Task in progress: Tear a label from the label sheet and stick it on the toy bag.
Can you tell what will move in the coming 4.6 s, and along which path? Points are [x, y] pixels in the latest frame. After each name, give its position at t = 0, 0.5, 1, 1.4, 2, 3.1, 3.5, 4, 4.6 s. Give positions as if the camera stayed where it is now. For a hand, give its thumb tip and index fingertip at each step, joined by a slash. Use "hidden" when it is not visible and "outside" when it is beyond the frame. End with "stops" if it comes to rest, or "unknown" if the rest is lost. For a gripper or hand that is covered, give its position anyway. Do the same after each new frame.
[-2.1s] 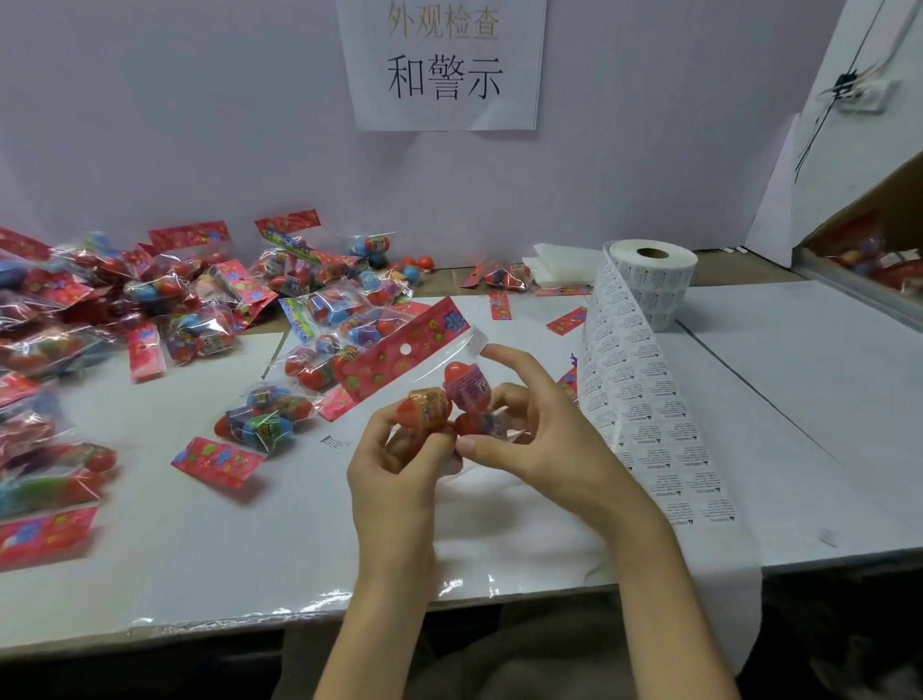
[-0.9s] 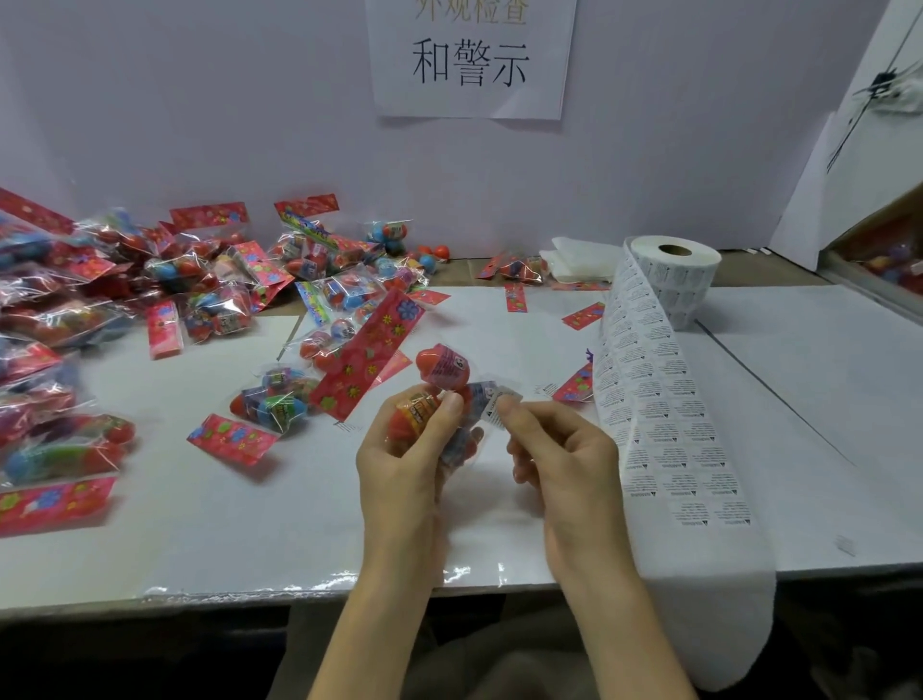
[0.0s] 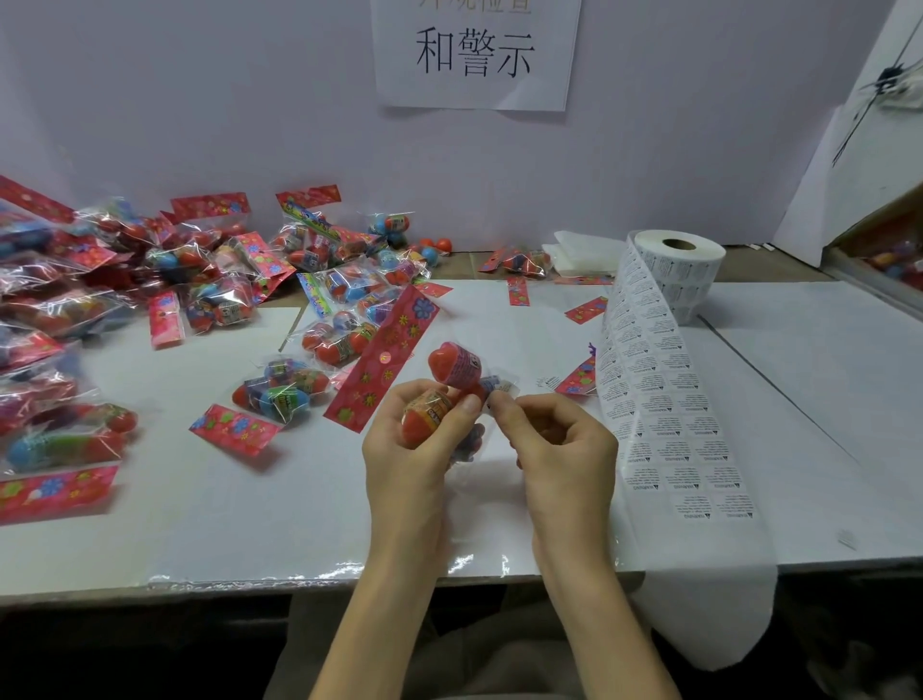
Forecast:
clear toy bag with red header: [436, 387] [430, 382] [457, 372] [460, 372] [457, 374] [449, 372] stops
small white warning label: [495, 394] [492, 397] [502, 404] [510, 409] [504, 415] [496, 406] [491, 418] [497, 420] [502, 421]
left hand: [479, 404]/[457, 389] [460, 392]/[454, 381] [513, 413]/[482, 381] [500, 425]/[479, 382] [496, 410]/[473, 385] [520, 420]/[468, 380] [507, 429]/[466, 380] [508, 430]/[465, 379] [462, 379]/[464, 381]
right hand: [495, 387]/[501, 409] [521, 372]/[519, 382] [503, 391]/[501, 393] [532, 380]/[508, 394] [511, 392]/[499, 400] [501, 407]/[508, 397] [500, 404]/[505, 390] [502, 413]/[510, 394] [510, 401]/[509, 387]

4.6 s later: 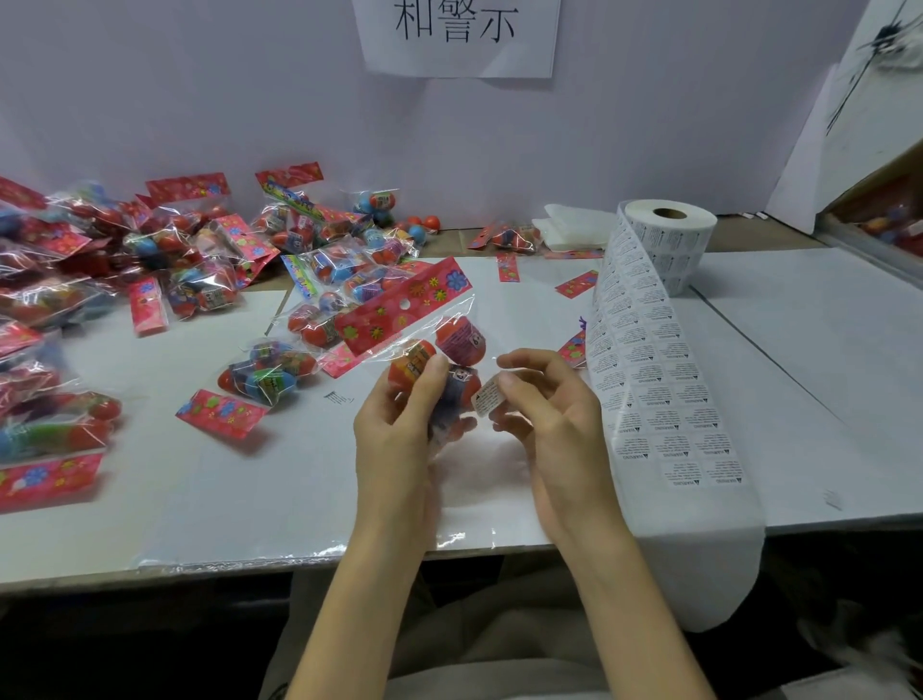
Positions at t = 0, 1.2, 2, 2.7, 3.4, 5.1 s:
clear toy bag with red header: [433, 352] [441, 363] [458, 383] [511, 375] [519, 361] hidden
small white warning label: [489, 395] [493, 395] [505, 434] [517, 429] [518, 429] hidden
left hand: [446, 354]/[451, 357] [470, 382]/[457, 360] [480, 374]/[471, 370] [475, 368]/[474, 350] [531, 401]/[456, 331] [423, 305]/[430, 293]
right hand: [497, 375]/[495, 361] [492, 350]/[480, 364] [494, 359]/[483, 354] [540, 346]/[532, 387] [553, 347]/[545, 381] [698, 208]/[681, 208]

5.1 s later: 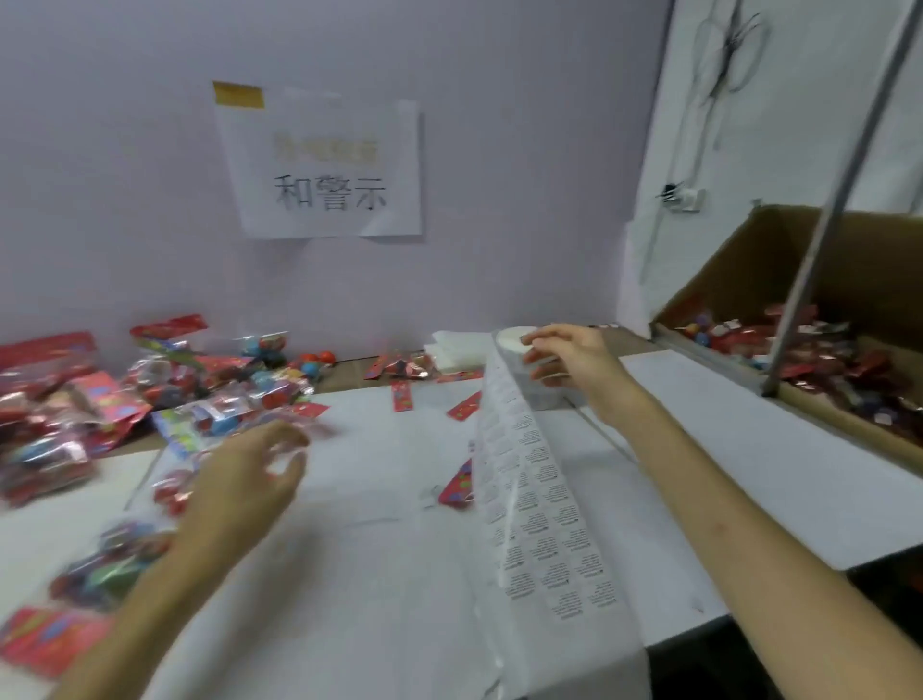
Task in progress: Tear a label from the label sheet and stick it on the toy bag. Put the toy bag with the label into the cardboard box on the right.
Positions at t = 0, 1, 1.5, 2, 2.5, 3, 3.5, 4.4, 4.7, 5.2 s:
clear toy bag with red header: [176, 491] [217, 491] [244, 489] [265, 486] [262, 497] [267, 502] [254, 509] [269, 529] [248, 541] [248, 541]
white label strip on a roll: [531, 505] [531, 505] [531, 505] [531, 505] [531, 505] [531, 505] [531, 505] [531, 505] [531, 505] [394, 463]
left hand: [303, 457]/[310, 444] [254, 482]/[230, 453] [262, 441]/[307, 451] [287, 457]/[296, 462] [282, 465]/[293, 465] [324, 474]/[324, 457] [325, 500]/[318, 462] [298, 467]/[274, 439] [277, 458]/[232, 417] [315, 437]/[335, 483]
right hand: [540, 345]/[527, 346] [343, 447]/[326, 456] [317, 451]/[310, 450] [325, 443]/[328, 451] [324, 446]/[318, 461] [334, 447]/[337, 455] [322, 440]/[321, 451] [374, 402]/[378, 382] [515, 487]/[554, 439] [412, 439]/[417, 367]

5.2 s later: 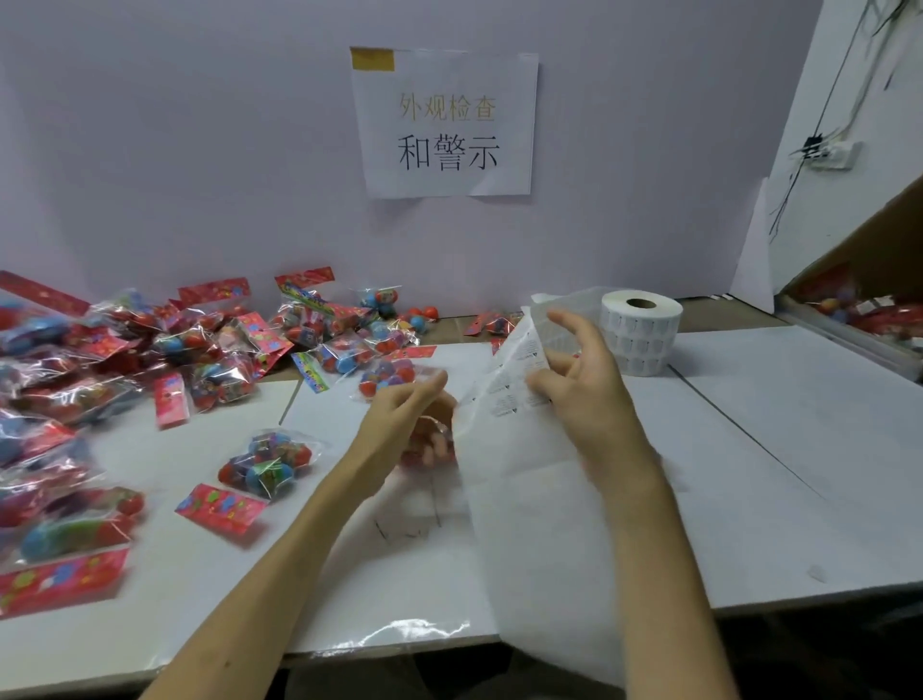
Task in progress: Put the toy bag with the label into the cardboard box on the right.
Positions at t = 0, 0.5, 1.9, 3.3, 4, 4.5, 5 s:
white label strip on a roll: [515, 400] [510, 421] [494, 442] [515, 491] stops
small white warning label: hidden hidden [488, 434] [486, 416] [477, 411] [488, 443] [480, 401]
left hand: [447, 370]/[459, 413] [488, 440]/[493, 463] [482, 464]/[504, 449] [459, 390]/[481, 393] [470, 419]/[473, 411] [460, 393]/[481, 390] [462, 415]/[474, 413]
right hand: [533, 380]/[542, 313] [540, 404]/[550, 366] [491, 435]/[497, 435] [507, 434]/[494, 371] [478, 436]/[484, 399] [498, 435]/[505, 446] [492, 418]/[506, 375]

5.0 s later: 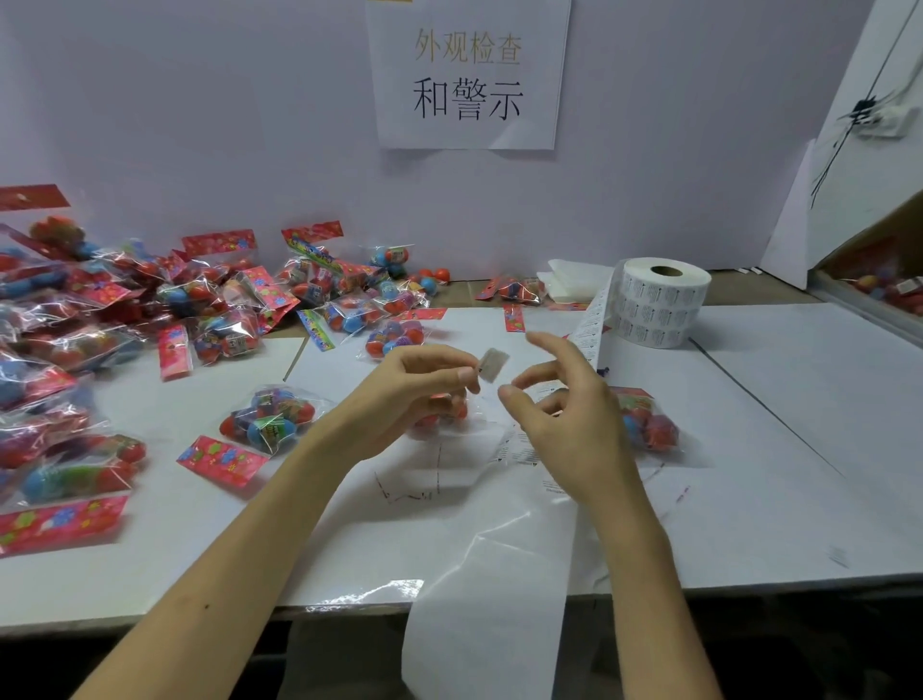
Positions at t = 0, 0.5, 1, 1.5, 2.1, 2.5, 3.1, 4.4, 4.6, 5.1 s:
clear toy bag with red header: [438, 414] [438, 414] [438, 414] [465, 413] [420, 350] [428, 349] [480, 326] [449, 346] [453, 348] [459, 354]
small white warning label: [492, 364] [504, 369] [530, 345] [529, 339] hidden hidden hidden [504, 364] stops
left hand: [472, 377]/[485, 376] [481, 387]/[498, 385] [395, 328]/[387, 336] [466, 390]/[443, 349] [424, 354]/[444, 313] [422, 371]/[455, 310] [466, 367]/[471, 346] [485, 381]/[495, 364] [486, 383]/[495, 361] [488, 389]/[499, 366]
right hand: [504, 382]/[521, 337] [511, 364]/[515, 366] [540, 352]/[541, 353] [540, 360]/[538, 350] [496, 358]/[508, 342] [454, 367]/[473, 349] [505, 350]/[578, 324] [505, 361]/[504, 371] [505, 361]/[505, 371] [502, 363]/[521, 390]

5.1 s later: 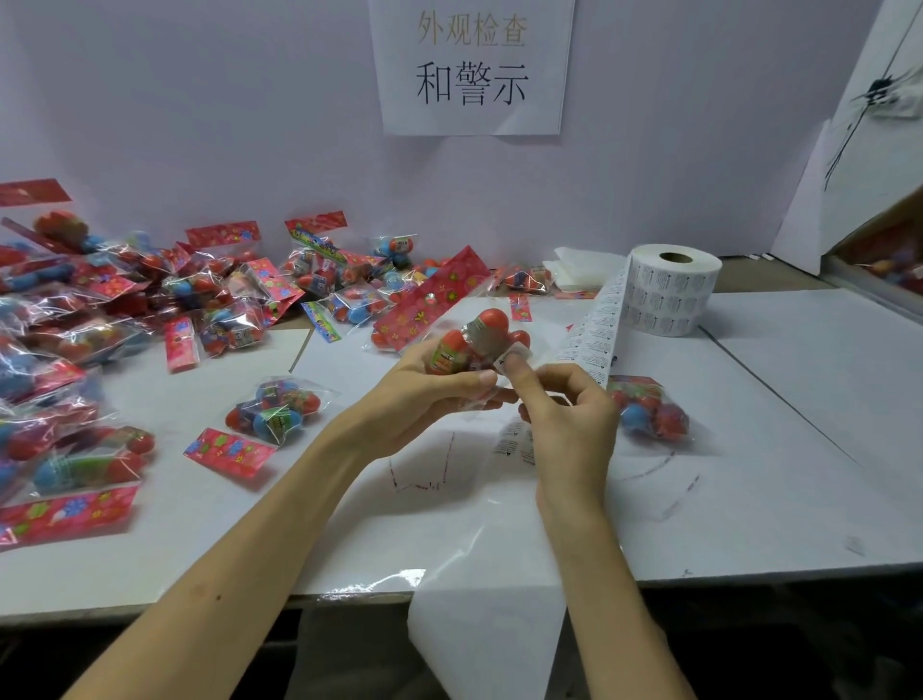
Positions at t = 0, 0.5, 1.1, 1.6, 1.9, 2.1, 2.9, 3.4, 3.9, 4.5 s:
small white warning label: [512, 358] [496, 375] [491, 380] [493, 372] [492, 374] [497, 375] [500, 370] [501, 376] [499, 373] [487, 376]
left hand: [495, 378]/[506, 355] [503, 377]/[507, 350] [491, 364]/[500, 353] [492, 358]/[495, 353] [490, 359]/[495, 345] [503, 381]/[504, 350] [486, 365]/[493, 347] [490, 368]/[496, 349] [487, 366]/[493, 349] [492, 372]/[499, 356]
right hand: [510, 352]/[529, 378] [500, 354]/[515, 359] [504, 354]/[511, 362] [504, 358]/[508, 358] [506, 355]/[511, 358] [510, 358]/[518, 365] [497, 373]/[505, 348] [523, 373]/[507, 357] [478, 382]/[501, 357] [499, 359]/[502, 359]

